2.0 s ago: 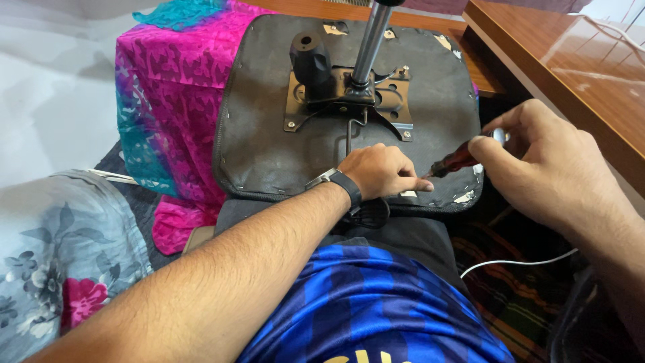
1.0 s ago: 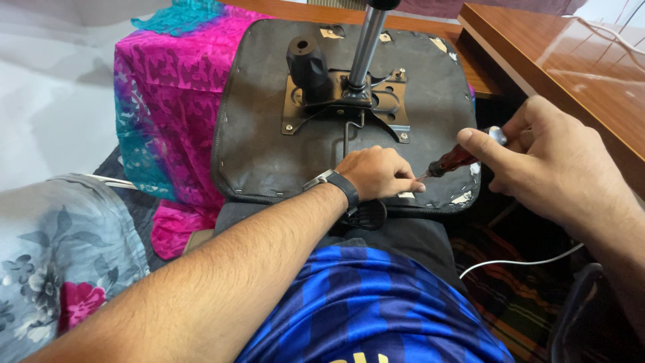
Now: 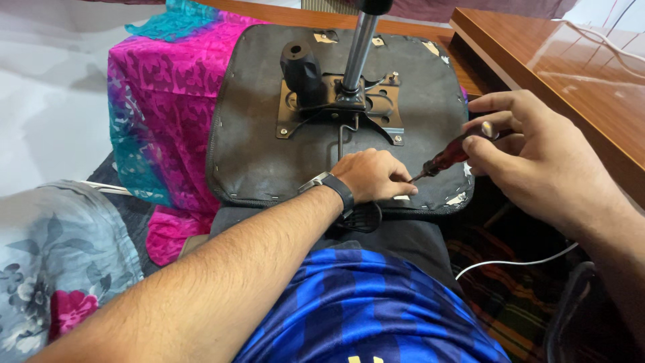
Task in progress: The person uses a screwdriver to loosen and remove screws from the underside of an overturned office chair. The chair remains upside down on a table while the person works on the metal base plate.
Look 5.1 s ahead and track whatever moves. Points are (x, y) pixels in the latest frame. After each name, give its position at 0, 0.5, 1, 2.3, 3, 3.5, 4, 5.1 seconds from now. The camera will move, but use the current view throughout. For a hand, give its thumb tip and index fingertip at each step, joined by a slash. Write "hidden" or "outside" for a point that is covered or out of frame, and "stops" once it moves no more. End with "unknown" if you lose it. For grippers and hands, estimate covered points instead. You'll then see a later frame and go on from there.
right hand: (461, 136)/(466, 102) (454, 149)/(449, 120) (465, 160)/(443, 132) (461, 137)/(465, 121) (457, 137)/(466, 115) (467, 128)/(460, 109) (463, 131)/(463, 111) (464, 131)/(468, 117)

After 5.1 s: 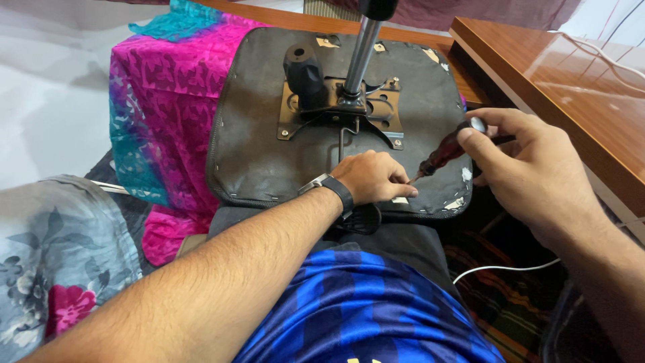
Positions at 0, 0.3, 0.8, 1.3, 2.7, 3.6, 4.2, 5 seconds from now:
red-handled screwdriver: (446, 151) (448, 152) (448, 151) (441, 149) (437, 151) (437, 162) (428, 171) (435, 182)
left hand: (415, 196)/(404, 189) (415, 195)/(402, 189) (415, 196)/(403, 189) (414, 194)/(400, 188) (414, 196)/(398, 189) (410, 203)/(402, 192) (389, 195)/(401, 192) (395, 202)/(395, 192)
right hand: (464, 135)/(468, 122) (467, 130)/(468, 126) (471, 130)/(468, 120) (462, 135)/(458, 115) (456, 140)/(454, 122) (449, 153)/(461, 137) (433, 179)/(443, 165) (445, 169)/(469, 177)

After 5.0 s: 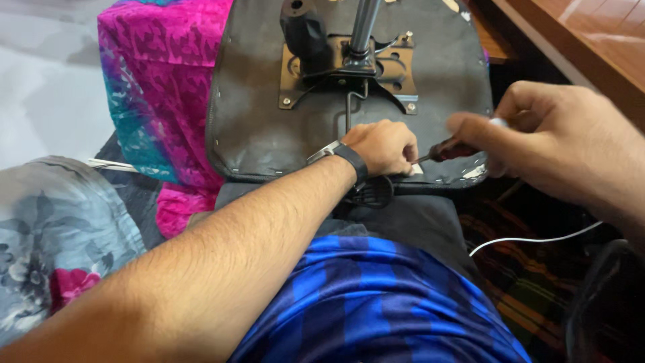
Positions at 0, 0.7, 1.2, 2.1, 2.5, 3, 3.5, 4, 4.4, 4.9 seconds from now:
red-handled screwdriver: (456, 147) (459, 140) (461, 128) (458, 137) (456, 128) (463, 130) (469, 134) (467, 133) (466, 133) (459, 135)
left hand: (410, 172)/(410, 160) (411, 167)/(424, 161) (411, 168)/(420, 156) (417, 175)/(416, 159) (418, 167)/(414, 159) (405, 161)/(427, 152) (409, 166)/(427, 161) (415, 171)/(412, 161) (415, 169)/(424, 166) (409, 165)/(420, 157)
right hand: (468, 132)/(496, 140) (464, 130)/(492, 128) (480, 118)/(463, 105) (465, 121)/(486, 122) (482, 117)/(457, 106) (482, 99)/(468, 109) (477, 96)/(466, 109) (480, 111)/(479, 95) (487, 109)/(510, 95) (476, 115)/(500, 102)

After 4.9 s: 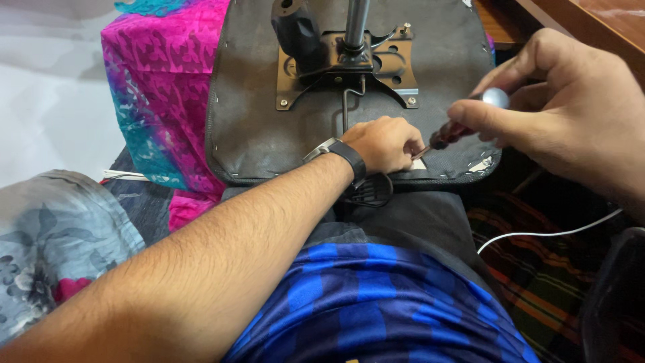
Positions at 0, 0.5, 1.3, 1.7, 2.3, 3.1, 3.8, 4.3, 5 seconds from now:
red-handled screwdriver: (455, 130) (449, 129) (460, 123) (449, 130) (451, 126) (454, 116) (463, 130) (461, 125) (468, 109)
left hand: (408, 164)/(419, 154) (407, 166)/(411, 159) (412, 166)/(418, 155) (411, 165)/(425, 158) (416, 166)/(406, 156) (414, 171)/(414, 159) (418, 167)/(405, 159) (422, 167)/(410, 157) (419, 169)/(414, 162)
right hand: (471, 108)/(497, 93) (470, 114)/(480, 97) (475, 96)/(471, 92) (463, 110)/(477, 94) (467, 102)/(487, 91) (468, 98)/(453, 77) (459, 104)/(461, 111) (461, 100)/(476, 95) (489, 78)/(476, 69)

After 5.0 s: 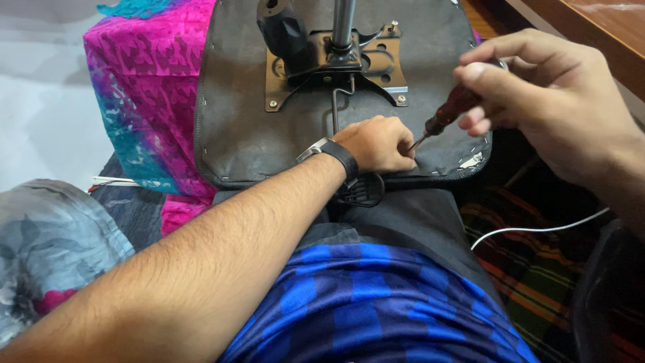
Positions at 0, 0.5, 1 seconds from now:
red-handled screwdriver: (457, 105) (449, 123) (442, 119)
right hand: (476, 73)/(463, 65) (455, 95)/(480, 91) (457, 98)/(474, 89)

